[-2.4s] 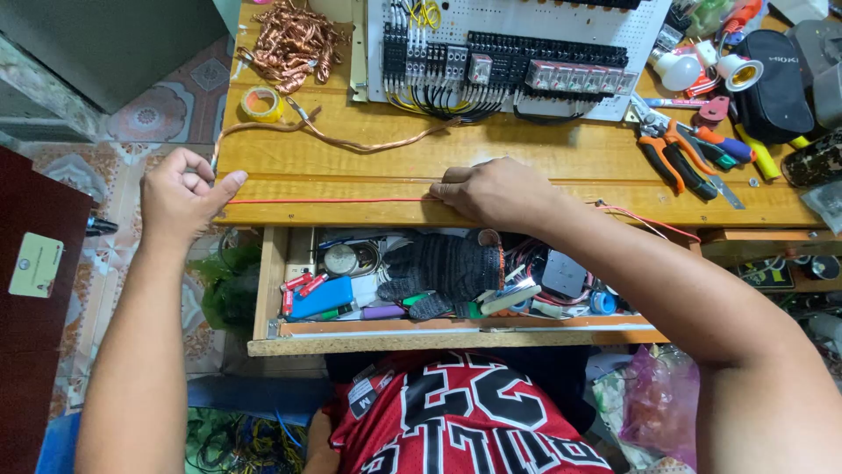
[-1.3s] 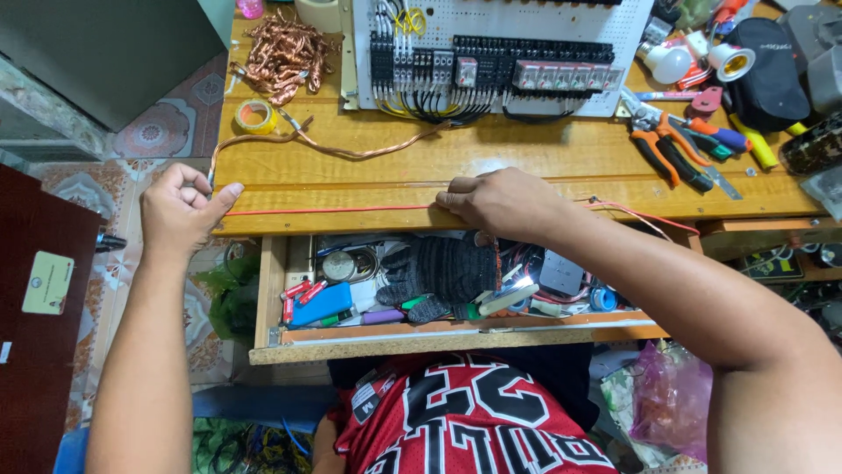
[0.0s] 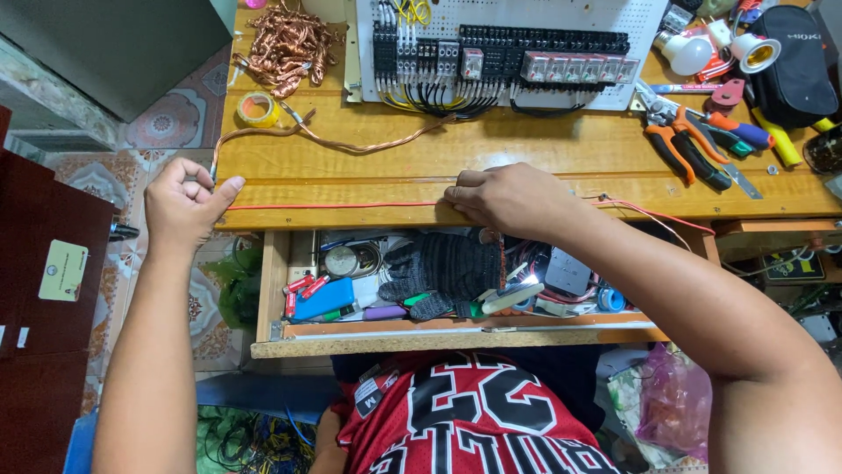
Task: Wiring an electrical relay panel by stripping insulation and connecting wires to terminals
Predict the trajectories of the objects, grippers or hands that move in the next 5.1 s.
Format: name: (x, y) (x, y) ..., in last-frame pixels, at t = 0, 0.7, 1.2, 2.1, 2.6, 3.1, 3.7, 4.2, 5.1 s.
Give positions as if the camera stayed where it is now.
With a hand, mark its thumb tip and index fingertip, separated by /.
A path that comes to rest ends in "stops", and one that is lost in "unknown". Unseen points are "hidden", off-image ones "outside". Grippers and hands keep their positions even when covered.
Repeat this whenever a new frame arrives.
long thin red wire: (426, 203) (428, 202) (435, 198) (431, 195) (441, 197) (442, 193) (447, 193) (444, 193) (438, 194)
white utility knife: hidden (565, 185) (552, 216) hidden hidden hidden hidden hidden hidden
left hand: (237, 181)/(208, 189) (237, 180)/(207, 188) (239, 182)/(206, 190) (416, 190)/(401, 189) (431, 194)/(399, 197) (426, 190)/(421, 184) (401, 192)/(428, 192) stops
right hand: (476, 223)/(455, 199) (471, 209)/(447, 194) (464, 202)/(453, 193) (468, 202)/(463, 196) (467, 203)/(464, 196) (477, 197)/(468, 182) (486, 194)/(469, 181) (479, 195)/(465, 188) (466, 197)/(456, 196)

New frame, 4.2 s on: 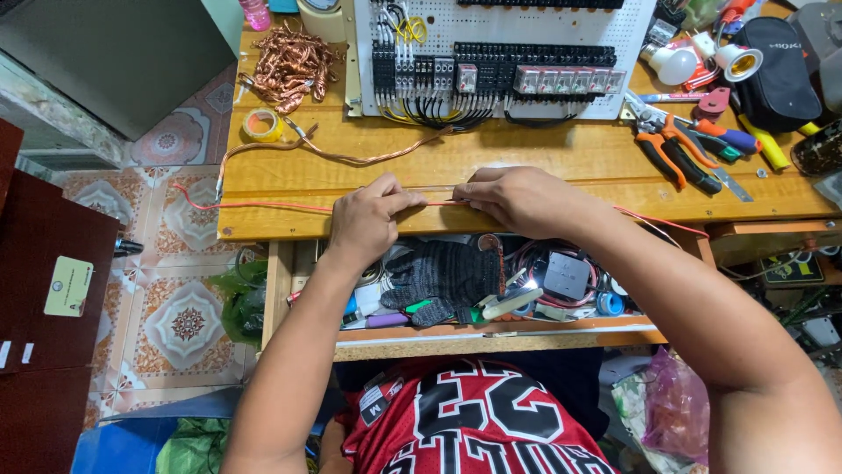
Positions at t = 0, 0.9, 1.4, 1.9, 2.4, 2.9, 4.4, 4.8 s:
white utility knife: hidden hidden (557, 185) (563, 189) hidden hidden (570, 202) (574, 203)

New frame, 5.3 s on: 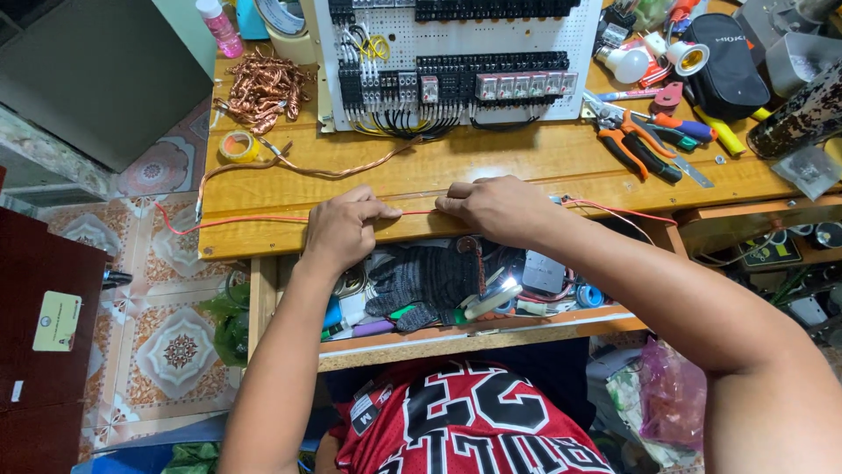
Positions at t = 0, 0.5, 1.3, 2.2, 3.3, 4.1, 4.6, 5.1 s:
long thin red wire: (417, 212) (419, 213) (420, 212) (426, 213) (442, 210) stops
white utility knife: (554, 200) (557, 199) hidden (568, 201) (567, 194) (569, 190) (576, 195) hidden
left hand: (369, 213)/(395, 218) (370, 212)/(396, 217) (370, 210)/(395, 215) (401, 225)/(406, 208) (411, 211)/(431, 218) (404, 203)/(431, 208) stops
right hand: (462, 211)/(444, 207) (463, 211)/(448, 210) (468, 209)/(456, 210) (474, 210)/(460, 209) (478, 211)/(460, 207) (477, 211)/(464, 203) (486, 205)/(465, 204) (496, 205)/(478, 203)

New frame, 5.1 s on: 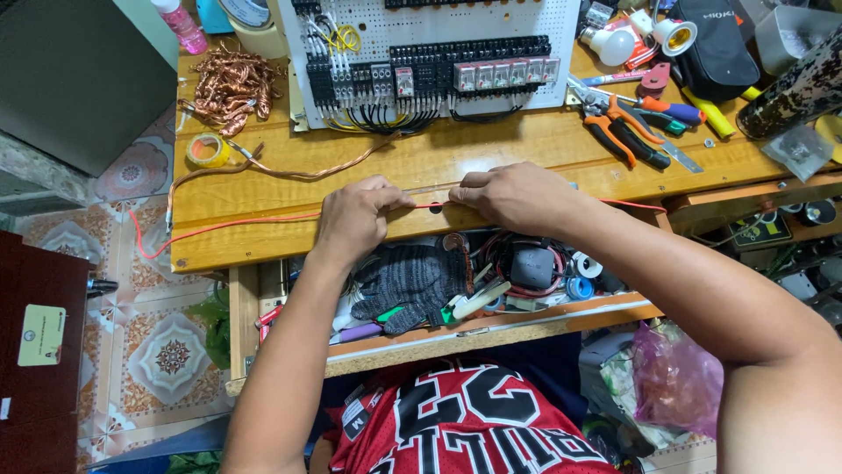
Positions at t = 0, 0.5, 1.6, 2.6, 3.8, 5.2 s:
long thin red wire: (426, 205) (428, 205) (428, 204) (429, 205) (461, 200) (465, 196)
left hand: (382, 202)/(410, 206) (382, 205)/(408, 207) (381, 203)/(406, 206) (380, 203)/(406, 205) (443, 203)/(454, 206) (447, 199)/(454, 203)
right hand: (478, 203)/(459, 200) (478, 202)/(460, 199) (486, 204)/(473, 202) (496, 201)/(480, 200) (500, 197)/(485, 197) (504, 192)/(484, 192)

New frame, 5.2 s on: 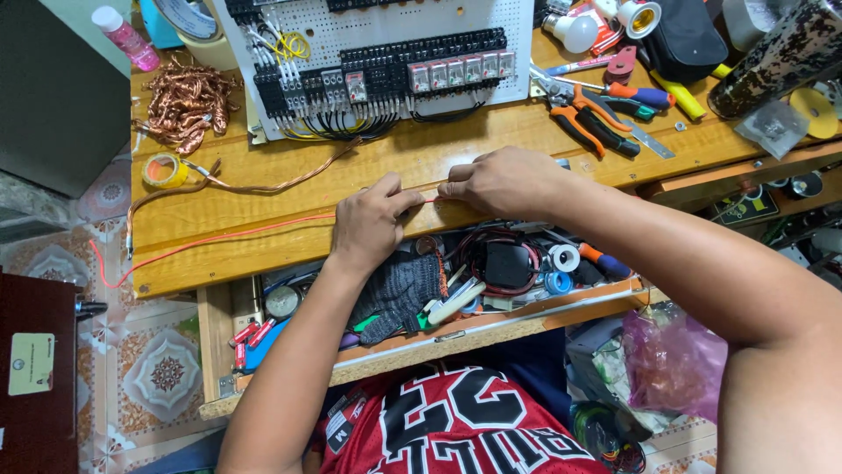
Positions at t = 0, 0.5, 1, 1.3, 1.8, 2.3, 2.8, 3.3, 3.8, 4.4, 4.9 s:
white utility knife: (560, 165) hidden hidden hidden hidden hidden hidden hidden hidden (600, 161) hidden
left hand: (411, 203)/(419, 207) (404, 205)/(419, 208) (397, 217)/(427, 213) (393, 219)/(426, 214) (392, 213)/(426, 213) (396, 213)/(423, 215) (397, 220)/(425, 221) (395, 224)/(425, 220) (394, 224)/(425, 221) (393, 215)/(423, 221) (393, 213)/(422, 219)
right hand: (466, 194)/(447, 194) (480, 191)/(467, 193) (468, 201)/(459, 200) (466, 202)/(460, 202) (477, 199)/(462, 196) (504, 185)/(495, 183) (488, 197)/(482, 197) (490, 197)/(479, 196) (488, 197)/(478, 197) (496, 192)/(478, 191) (504, 191)/(484, 190)

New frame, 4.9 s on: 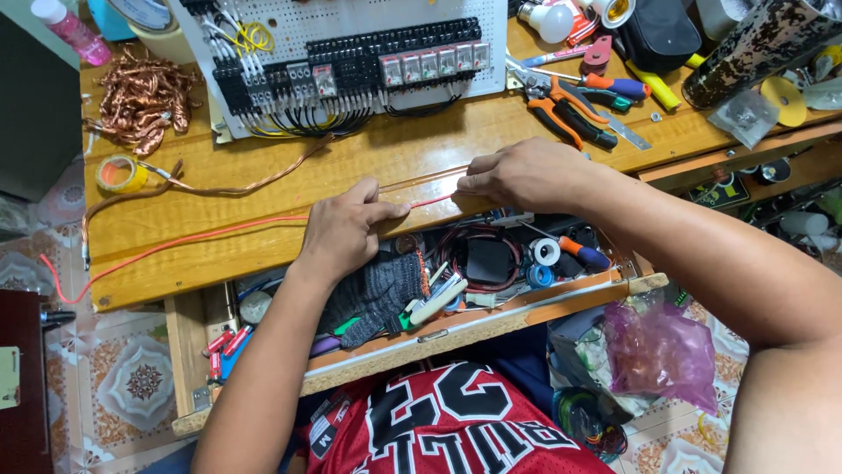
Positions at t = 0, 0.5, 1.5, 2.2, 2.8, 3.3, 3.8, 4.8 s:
long thin red wire: (420, 204) (417, 206) (413, 210) (363, 198) (366, 201) (365, 202) (366, 198) (350, 214)
left hand: (372, 216)/(402, 221) (369, 220)/(402, 221) (393, 221)/(408, 198) (456, 189)/(451, 189) (450, 185)/(450, 184) (453, 189)/(450, 189) (455, 191)/(451, 196) (450, 219)/(442, 223)
right hand: (484, 189)/(464, 189) (492, 187)/(470, 190) (508, 146)/(493, 131) (521, 213)/(514, 185) (514, 217)/(515, 206) (532, 197)/(529, 182) (492, 216)/(505, 211) (431, 305)/(442, 319)

